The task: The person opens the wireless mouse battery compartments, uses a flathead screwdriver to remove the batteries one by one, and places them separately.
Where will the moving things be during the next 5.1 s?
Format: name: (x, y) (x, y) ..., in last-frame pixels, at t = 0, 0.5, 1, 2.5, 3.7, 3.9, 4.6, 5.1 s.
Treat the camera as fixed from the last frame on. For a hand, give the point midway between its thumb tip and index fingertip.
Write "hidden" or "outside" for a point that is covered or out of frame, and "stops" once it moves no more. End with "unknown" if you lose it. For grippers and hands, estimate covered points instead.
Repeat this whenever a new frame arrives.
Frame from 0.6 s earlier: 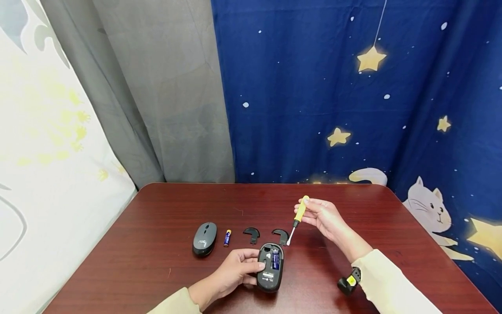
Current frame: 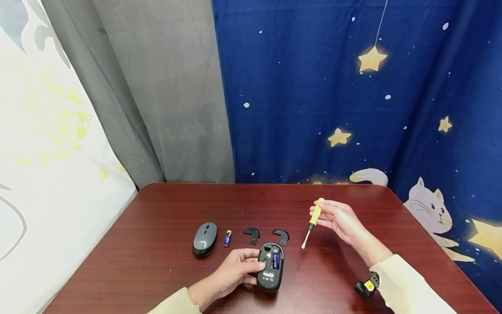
yellow-handled flathead screwdriver: (312, 223) (326, 225) (335, 214) (339, 226) (339, 234) stops
right hand: (312, 205) (327, 206) (342, 201) (347, 232) (341, 247) (342, 248) (341, 249) (345, 245)

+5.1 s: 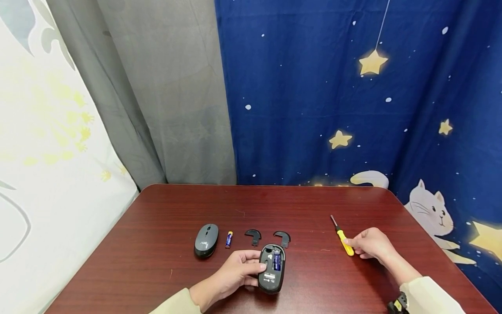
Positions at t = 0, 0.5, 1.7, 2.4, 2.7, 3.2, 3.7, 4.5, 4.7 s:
right hand: (346, 247) (343, 229) (288, 235) (280, 252) (278, 256) (277, 260) (278, 261) (280, 254) (282, 250)

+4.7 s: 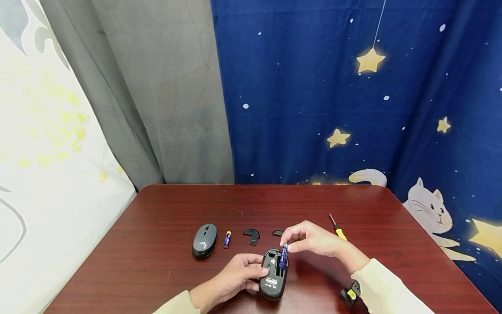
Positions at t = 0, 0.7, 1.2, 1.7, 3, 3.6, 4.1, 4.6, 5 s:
blue battery: (284, 257) (294, 232) (296, 231) (297, 233) (295, 241) stops
left hand: (266, 270) (263, 269) (263, 269) (263, 269) (263, 269) (264, 269) (264, 267) (265, 263) (267, 260)
right hand: (280, 250) (290, 227) (293, 224) (294, 228) (290, 235) (289, 237) (290, 236) (295, 235) (291, 241)

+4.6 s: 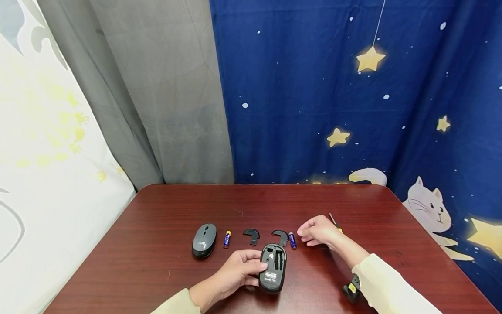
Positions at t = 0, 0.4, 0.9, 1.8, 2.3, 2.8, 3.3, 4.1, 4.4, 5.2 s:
black wireless mouse: (273, 268) (276, 265) (280, 263) (297, 248) (303, 240) (307, 240) stops
left hand: (264, 263) (267, 260) (271, 257) (287, 240) (294, 241) (297, 241) (299, 241) stops
right hand: (295, 235) (291, 241) (287, 254) (302, 243) (308, 241) (312, 243) stops

